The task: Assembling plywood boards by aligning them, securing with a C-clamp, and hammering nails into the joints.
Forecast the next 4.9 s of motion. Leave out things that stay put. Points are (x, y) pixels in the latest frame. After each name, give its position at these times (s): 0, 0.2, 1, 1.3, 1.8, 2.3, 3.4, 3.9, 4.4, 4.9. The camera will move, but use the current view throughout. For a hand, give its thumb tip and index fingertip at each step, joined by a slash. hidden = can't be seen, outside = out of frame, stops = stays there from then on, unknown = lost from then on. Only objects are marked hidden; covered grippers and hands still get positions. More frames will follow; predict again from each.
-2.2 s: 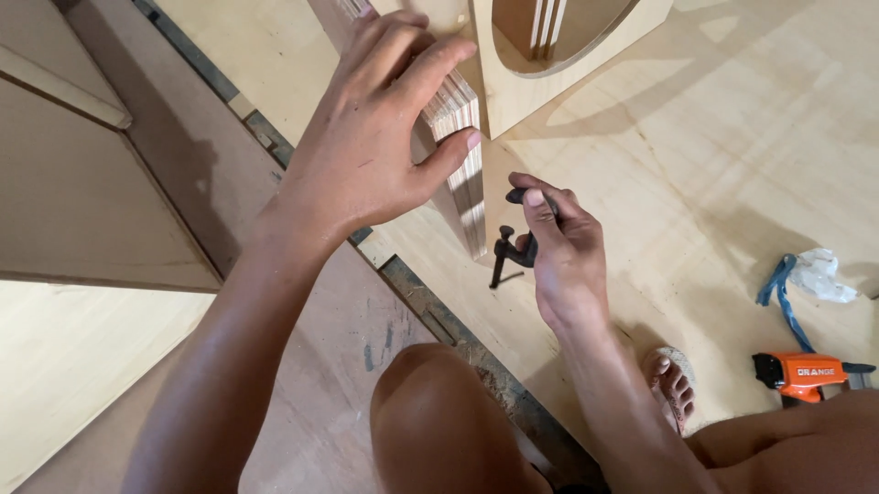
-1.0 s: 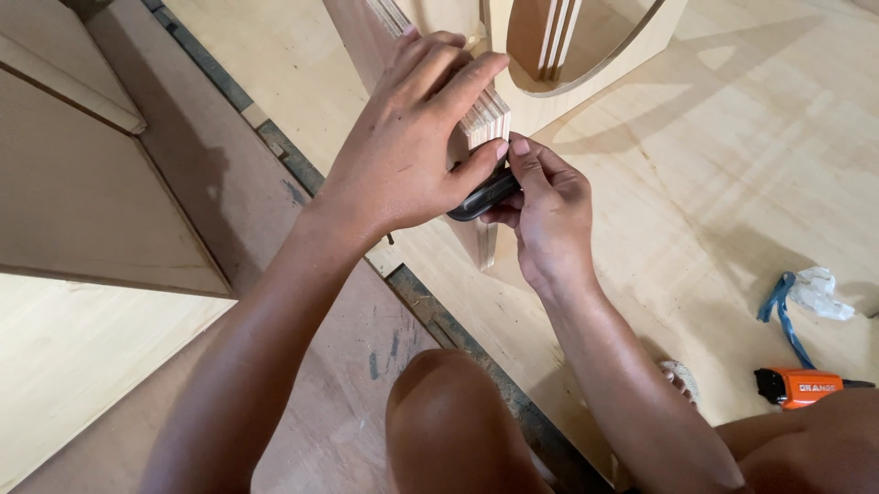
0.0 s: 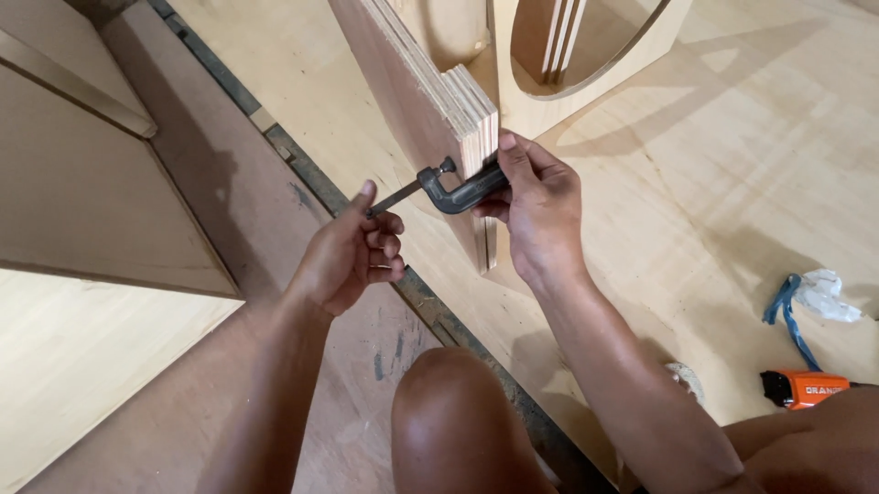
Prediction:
left hand: (368, 182)/(406, 229) (365, 188)/(400, 218) (344, 212)/(389, 212) (367, 206)/(387, 224) (380, 213)/(391, 206) (368, 208)/(394, 211) (506, 167)/(439, 55) (486, 156)/(443, 95) (481, 163)/(445, 95) (491, 172)/(437, 93)
right hand: (507, 134)/(488, 141) (508, 137)/(490, 143) (509, 139)/(490, 144) (508, 139)/(490, 147) (505, 137)/(488, 145) (503, 138)/(488, 147) (534, 158)/(499, 145) (463, 198)/(459, 142) (459, 194)/(458, 145) (453, 229)/(478, 135)

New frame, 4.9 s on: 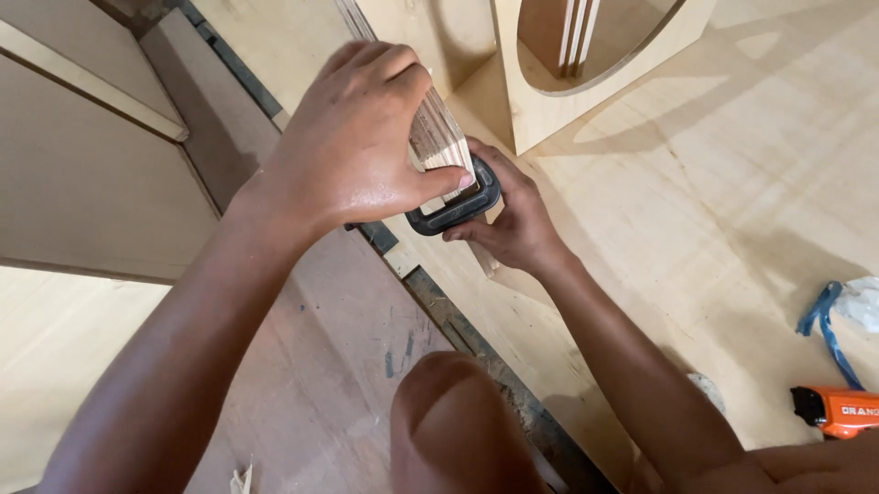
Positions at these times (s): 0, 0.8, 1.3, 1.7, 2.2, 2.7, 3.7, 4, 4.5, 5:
left hand: (469, 182)/(414, 103) (466, 163)/(427, 115) (462, 176)/(424, 108) (459, 166)/(430, 114) (459, 168)/(462, 92) (456, 182)/(447, 113) (458, 170)/(441, 85) (474, 160)/(423, 92) (462, 176)/(425, 89) (462, 173)/(428, 84)
right hand: (442, 235)/(466, 140) (459, 205)/(450, 157) (455, 204)/(456, 148) (457, 202)/(453, 149) (454, 202)/(451, 157) (457, 218)/(454, 196) (455, 214)/(455, 196) (461, 213)/(456, 196) (468, 209)/(459, 190) (467, 206)/(462, 192)

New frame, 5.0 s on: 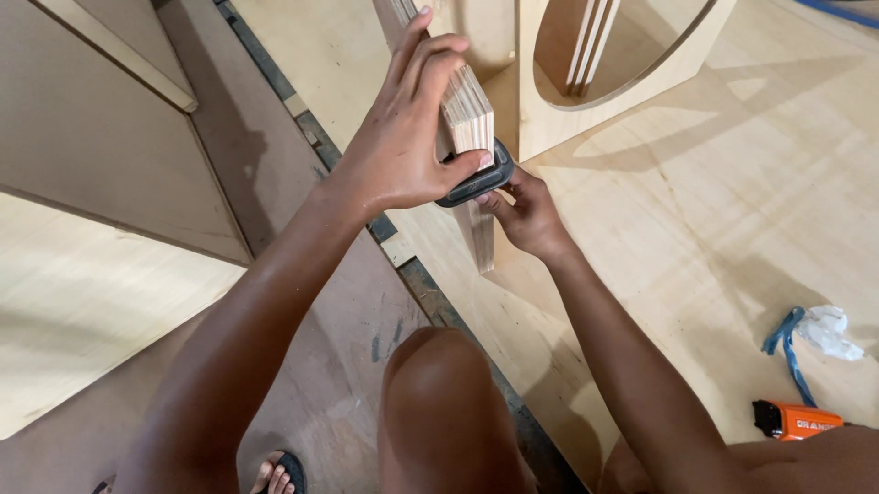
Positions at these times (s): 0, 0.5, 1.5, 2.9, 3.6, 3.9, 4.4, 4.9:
black C-clamp: (477, 184) (452, 189) (450, 181) (448, 178) (446, 179) (456, 181) (468, 177) (470, 175)
left hand: (485, 153)/(467, 66) (358, 183)/(398, 224) (380, 172)/(422, 196) (387, 177)/(392, 184) (394, 184)/(380, 186) (410, 178)/(389, 143) (488, 136)/(467, 64) (473, 133)/(477, 65)
right hand: (479, 193)/(475, 180) (478, 200)/(500, 135) (475, 189)/(496, 133) (475, 191)/(497, 133) (474, 194)/(496, 138) (479, 183)/(486, 148) (479, 174)/(478, 166) (485, 178)/(478, 162)

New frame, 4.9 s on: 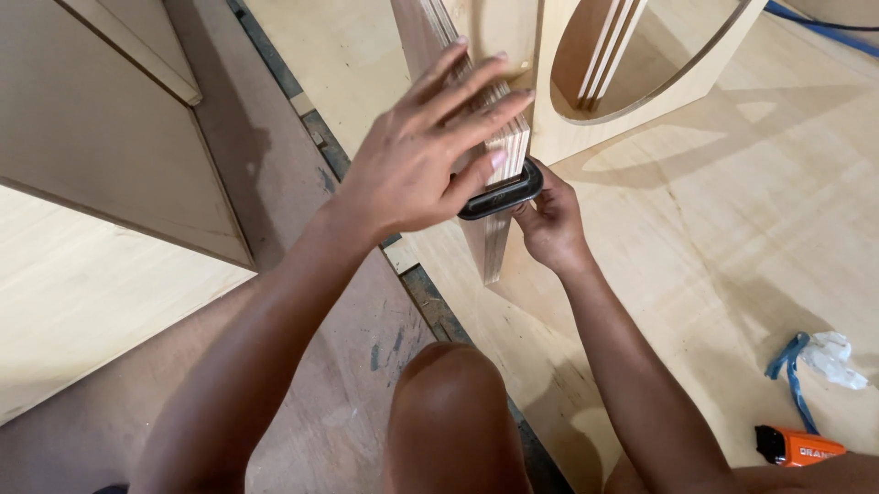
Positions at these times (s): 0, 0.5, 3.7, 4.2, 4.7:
black C-clamp: (500, 196) (499, 196) (553, 206) stops
yellow-handled claw hammer: hidden hidden (788, 58) (716, 111) (702, 128)
left hand: (504, 152)/(514, 83) (507, 149)/(503, 121) (563, 179)/(556, 20) (571, 193)/(559, 47) (568, 192)/(560, 48)
right hand: (508, 196)/(499, 178) (506, 195)/(500, 179) (872, 127)/outside (795, 179)/(783, 144) (794, 175)/(787, 135)

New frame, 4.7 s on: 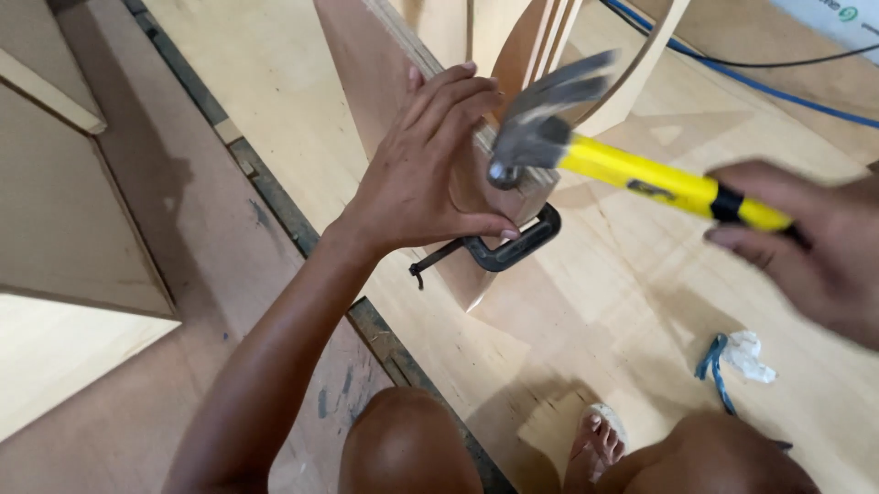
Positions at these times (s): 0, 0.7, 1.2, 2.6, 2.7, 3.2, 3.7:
yellow-handled claw hammer: (632, 172) (687, 114) (698, 122) (635, 146) (606, 167) (768, 95) (752, 183)
left hand: (515, 237)/(495, 98) (509, 228)/(513, 139) (521, 215)/(513, 173) (419, 157)/(470, 96) (417, 159)/(467, 105) (531, 214)/(527, 174) (550, 230)/(536, 163)
right hand: (716, 216)/(705, 178) (778, 180)/(767, 148) (798, 196)/(779, 146) (713, 212)/(753, 187) (693, 226)/(723, 216) (834, 181)/(845, 168) (803, 257)/(813, 227)

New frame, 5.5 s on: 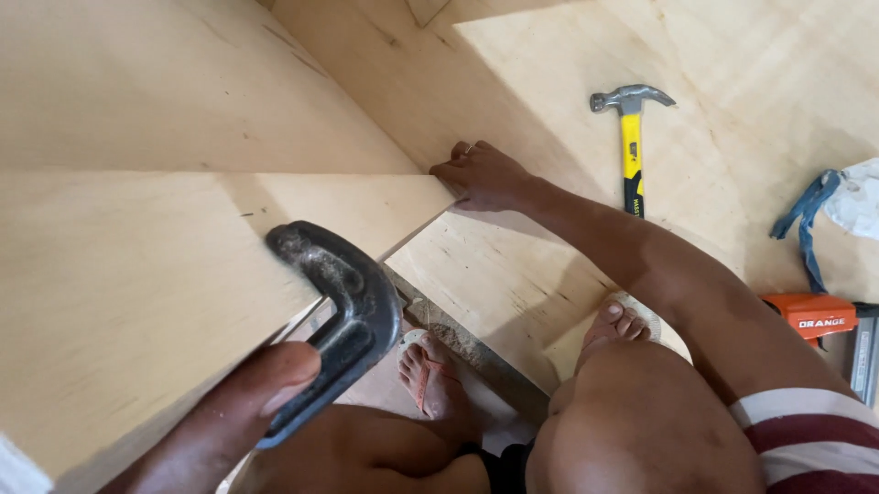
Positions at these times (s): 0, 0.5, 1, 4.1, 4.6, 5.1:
right hand: (455, 207)/(433, 174) (451, 207)/(432, 174) (446, 213)/(424, 166) (781, 410)/(805, 417) outside (830, 262)/(815, 254)

